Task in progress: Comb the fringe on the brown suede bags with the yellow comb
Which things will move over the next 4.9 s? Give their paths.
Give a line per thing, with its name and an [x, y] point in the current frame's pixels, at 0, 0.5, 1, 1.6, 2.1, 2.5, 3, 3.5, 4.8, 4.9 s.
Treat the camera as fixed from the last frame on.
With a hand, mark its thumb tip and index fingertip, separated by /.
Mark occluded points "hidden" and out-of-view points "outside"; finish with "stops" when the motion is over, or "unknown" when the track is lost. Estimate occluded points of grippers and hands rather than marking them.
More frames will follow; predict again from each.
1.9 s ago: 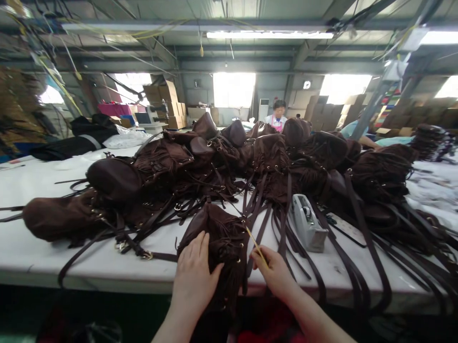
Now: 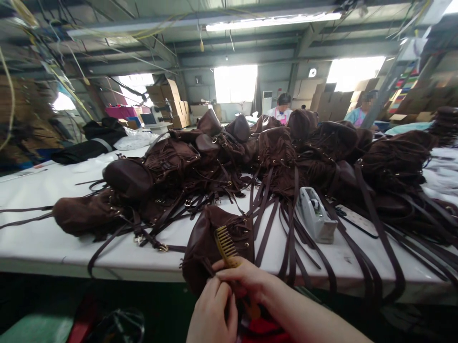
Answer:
yellow comb: [229, 252] [233, 260] [237, 269] [243, 251] [252, 264] [254, 308] [263, 245] [240, 260] [246, 203] [244, 203]
brown suede fringed bag: [217, 248] [227, 242] [236, 236] [231, 239] [235, 241] [235, 243] [230, 246] [229, 246] [233, 250] [234, 249]

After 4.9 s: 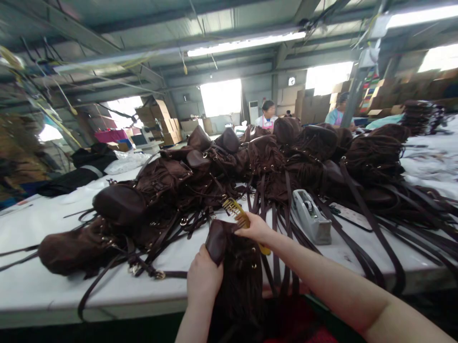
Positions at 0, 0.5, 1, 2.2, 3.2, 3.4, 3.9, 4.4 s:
yellow comb: [240, 215] [226, 239] [262, 257] [258, 247] [261, 265] [257, 263] [255, 261] [267, 252]
brown suede fringed bag: [235, 265] [194, 246] [188, 237] [195, 272] [225, 271] [223, 271] [225, 278] [229, 272]
left hand: [219, 258]/[206, 247] [189, 225]/[200, 213] [198, 233]/[194, 224] [228, 279]/[241, 277] [250, 306]/[255, 296] [254, 320]/[260, 298] [243, 327]/[243, 326] [241, 296]/[241, 298]
right hand: [236, 232]/[237, 221] [221, 256]/[218, 256] [254, 274]/[254, 272] [243, 271]/[241, 259] [258, 295]/[245, 286] [242, 286]/[243, 283] [251, 288]/[253, 283] [251, 276]/[253, 273]

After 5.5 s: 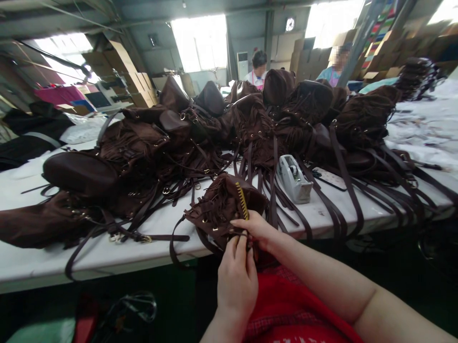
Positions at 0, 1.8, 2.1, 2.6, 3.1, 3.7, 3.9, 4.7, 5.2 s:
yellow comb: [243, 204] [236, 217] [232, 237] [246, 215] [240, 219] [251, 276] [247, 211] [247, 274] [243, 230]
brown suede fringed bag: [223, 212] hidden [211, 214] [205, 219] stops
right hand: [229, 221]/[236, 220] [238, 224]/[238, 222] [244, 241]/[238, 238] [256, 221]/[256, 223] [246, 227]/[256, 225] [256, 267]/[267, 264] [254, 217]/[261, 222] [255, 277]/[265, 272] [246, 235]/[255, 234]

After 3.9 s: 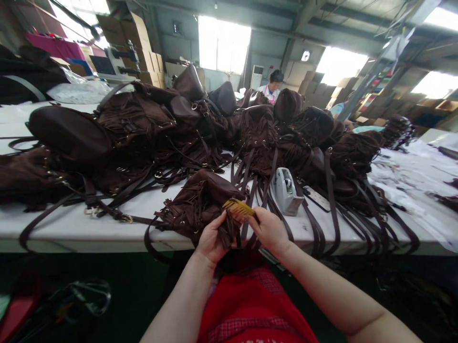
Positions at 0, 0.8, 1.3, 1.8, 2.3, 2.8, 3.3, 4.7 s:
yellow comb: [241, 211] [228, 272] [232, 228] [232, 266] [242, 247] [237, 216] [238, 295] [247, 240]
brown suede fringed bag: [202, 206] [201, 205] [202, 207] [203, 210] [203, 209] [204, 208] [205, 207] [212, 216]
left hand: [229, 212]/[239, 207] [224, 208]/[225, 217] [228, 214]/[238, 210] [229, 214]/[226, 224] [230, 218]/[228, 228] [225, 218]/[238, 213] [227, 216]/[233, 216] [222, 215]/[220, 201]
right hand: [247, 217]/[252, 223] [236, 276]/[246, 274] [235, 233]/[243, 234] [239, 260]/[249, 257] [246, 259]/[259, 254] [243, 220]/[247, 220] [247, 287]/[256, 276] [249, 248]/[261, 237]

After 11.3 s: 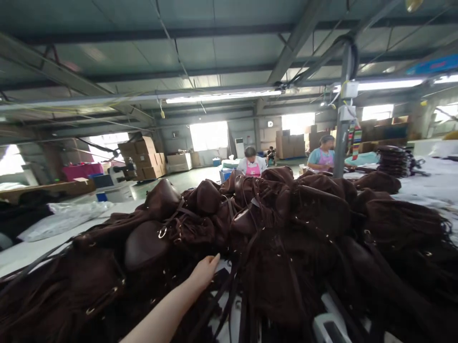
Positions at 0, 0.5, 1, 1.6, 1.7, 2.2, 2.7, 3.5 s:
brown suede fringed bag: [211, 238] [195, 276] outside hidden hidden hidden hidden outside

